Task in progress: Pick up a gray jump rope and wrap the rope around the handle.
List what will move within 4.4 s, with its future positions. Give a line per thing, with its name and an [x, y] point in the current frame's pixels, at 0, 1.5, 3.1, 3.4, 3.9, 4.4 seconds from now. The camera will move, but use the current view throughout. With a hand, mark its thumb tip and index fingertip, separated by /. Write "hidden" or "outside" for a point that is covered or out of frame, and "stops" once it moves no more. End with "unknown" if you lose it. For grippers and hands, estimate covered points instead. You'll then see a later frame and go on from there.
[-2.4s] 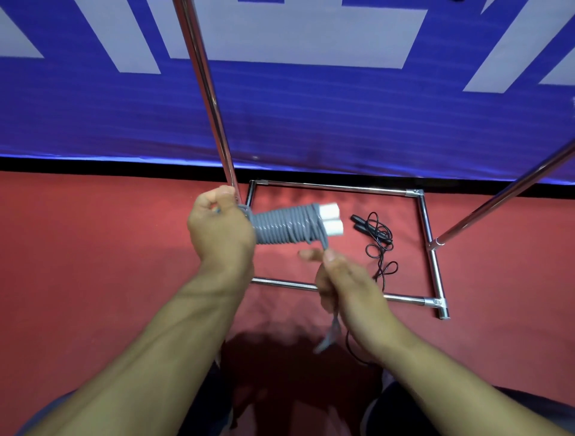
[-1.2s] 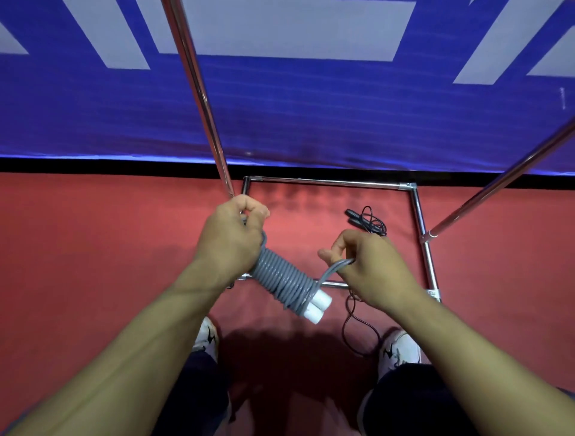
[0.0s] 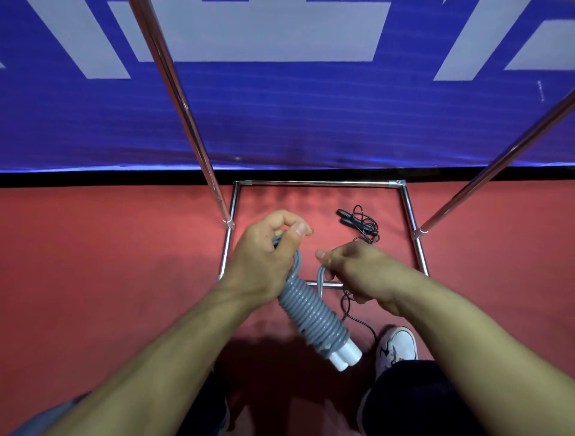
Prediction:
gray jump rope with white handles: [311, 315] [299, 230] [316, 290] [319, 279] [311, 279] [298, 270]
left hand: [298, 226]/[307, 236] [234, 180]/[246, 184] [302, 197]/[309, 206] [313, 202]/[309, 190] [314, 214]/[334, 224] [286, 200]/[321, 206]
right hand: [311, 250]/[326, 279] [271, 258]/[260, 263] [288, 274]/[273, 279] [315, 230]/[308, 249] [321, 225]/[311, 231] [306, 232]/[304, 225]

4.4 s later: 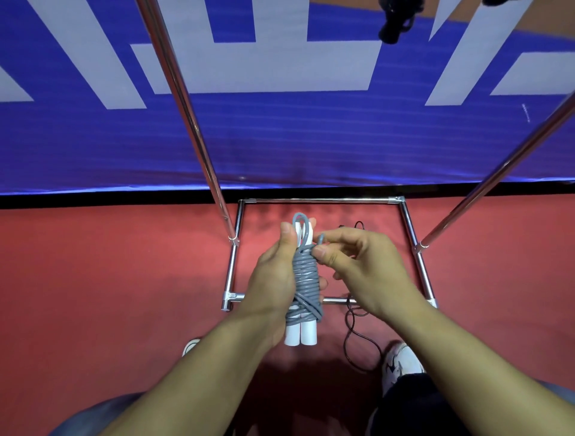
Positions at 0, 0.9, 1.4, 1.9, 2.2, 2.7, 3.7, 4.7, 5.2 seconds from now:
gray jump rope with white handles: [305, 283] [310, 281] [312, 286] [291, 246] [298, 252] [298, 258] [311, 272] [304, 290] [322, 300]
left hand: [293, 219]/[325, 224] [306, 219]/[336, 219] [325, 231]/[336, 224] [312, 240]/[305, 242] [313, 251]/[317, 242] [321, 261]/[322, 201] [329, 271]/[328, 225] [313, 238]/[319, 217] [335, 189]/[376, 164]
right hand: [311, 248]/[309, 241] [317, 235]/[311, 218] [313, 246]/[308, 239] [322, 237]/[310, 216] [319, 237]/[309, 232] [316, 247]/[312, 246] [320, 237]/[328, 250] [312, 234]/[323, 252] [382, 210]/[382, 244]

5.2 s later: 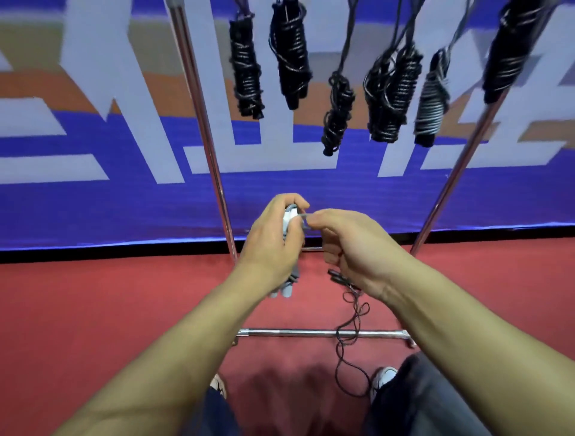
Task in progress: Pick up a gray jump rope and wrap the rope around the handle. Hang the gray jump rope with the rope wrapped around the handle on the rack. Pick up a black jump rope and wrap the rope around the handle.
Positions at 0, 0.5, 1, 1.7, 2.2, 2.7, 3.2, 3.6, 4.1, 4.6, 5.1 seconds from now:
gray jump rope with white handles: [292, 261] [331, 232] [447, 185] [383, 43] [348, 51] [354, 38] stops
black jump rope: [344, 282] [344, 282] [344, 282] [344, 282] [344, 282] [344, 282] [344, 282] [344, 282] [334, 290] [309, 221] [305, 165]
left hand: [296, 218]/[306, 208] [339, 166]/[359, 160] [458, 92]/[449, 114] outside outside [321, 159]/[331, 155] [323, 292]/[330, 286] [310, 292]/[317, 286] [295, 303]/[307, 296] [295, 237]/[295, 226] [301, 177]/[303, 166]
right hand: [307, 222]/[303, 228] [360, 160]/[358, 166] [458, 90]/[459, 95] outside outside [365, 152]/[352, 150] [347, 284]/[346, 291] [332, 286]/[332, 277] [339, 290]/[340, 288] [304, 223]/[304, 221] [290, 159]/[296, 170]

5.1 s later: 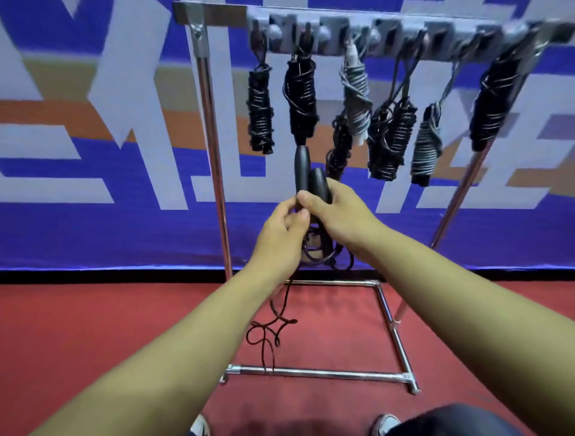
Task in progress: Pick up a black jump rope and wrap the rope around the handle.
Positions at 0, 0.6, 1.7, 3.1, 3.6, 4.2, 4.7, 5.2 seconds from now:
black jump rope: [312, 198] [283, 270] [310, 284] [214, 312] [266, 328] [291, 308] [276, 325] [287, 282]
left hand: [307, 209]/[309, 198] [295, 280]/[292, 281] [303, 308]/[303, 273] [228, 250]/[231, 259] [310, 288]/[312, 294] [300, 287]/[301, 295] [287, 298]/[287, 308] [267, 282]/[274, 271]
right hand: [298, 191]/[302, 201] [331, 266]/[325, 272] [311, 287]/[312, 295] [341, 217]/[340, 210] [295, 318]/[302, 278] [336, 281]/[335, 279] [328, 284]/[322, 279] [280, 317]/[281, 326]

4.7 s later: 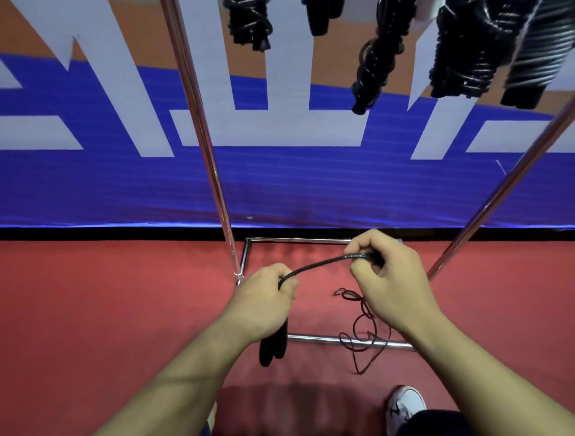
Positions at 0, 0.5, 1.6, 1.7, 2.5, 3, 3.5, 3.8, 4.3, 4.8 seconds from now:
black jump rope: [276, 333] [298, 267] [330, 253] [332, 253] [313, 268] [317, 318] [293, 261] [292, 250] [279, 244] [304, 274]
left hand: [295, 276]/[295, 291] [268, 256]/[276, 242] [289, 229]/[287, 242] [286, 233]/[287, 235] [270, 223]/[283, 242] [299, 259]/[297, 284] [264, 228]/[269, 240] [253, 221]/[265, 235] [237, 215]/[250, 231] [267, 226]/[277, 245]
right hand: [354, 263]/[347, 258] [285, 305]/[285, 318] [315, 248]/[331, 279] [313, 249]/[331, 280] [298, 297]/[284, 294] [319, 262]/[324, 246] [296, 299]/[294, 283] [284, 296]/[302, 292] [296, 279]/[286, 306] [323, 285]/[308, 287]

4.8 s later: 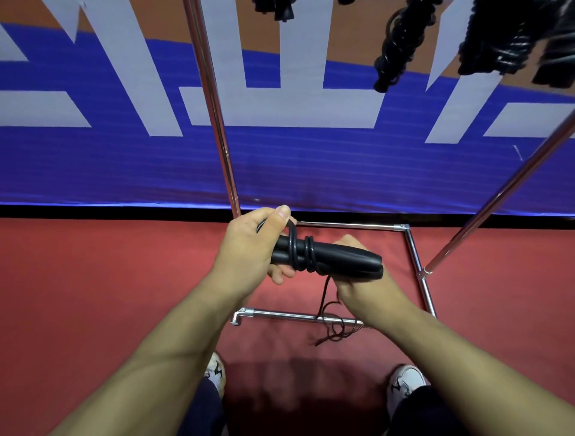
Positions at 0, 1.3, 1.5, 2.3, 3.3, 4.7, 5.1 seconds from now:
black jump rope: [319, 256] [277, 227] [268, 215] [266, 206] [298, 234] [311, 245] [307, 250]
left hand: [285, 208]/[294, 227] [231, 203]/[246, 217] [218, 193]/[235, 207] [209, 191]/[229, 204] [250, 206]/[270, 224] [263, 199]/[275, 210] [266, 214]/[277, 211]
right hand: [337, 268]/[323, 269] [311, 262]/[318, 279] [300, 295]/[293, 302] [321, 262]/[314, 264] [312, 259]/[298, 268] [306, 252]/[307, 275] [299, 258]/[309, 296]

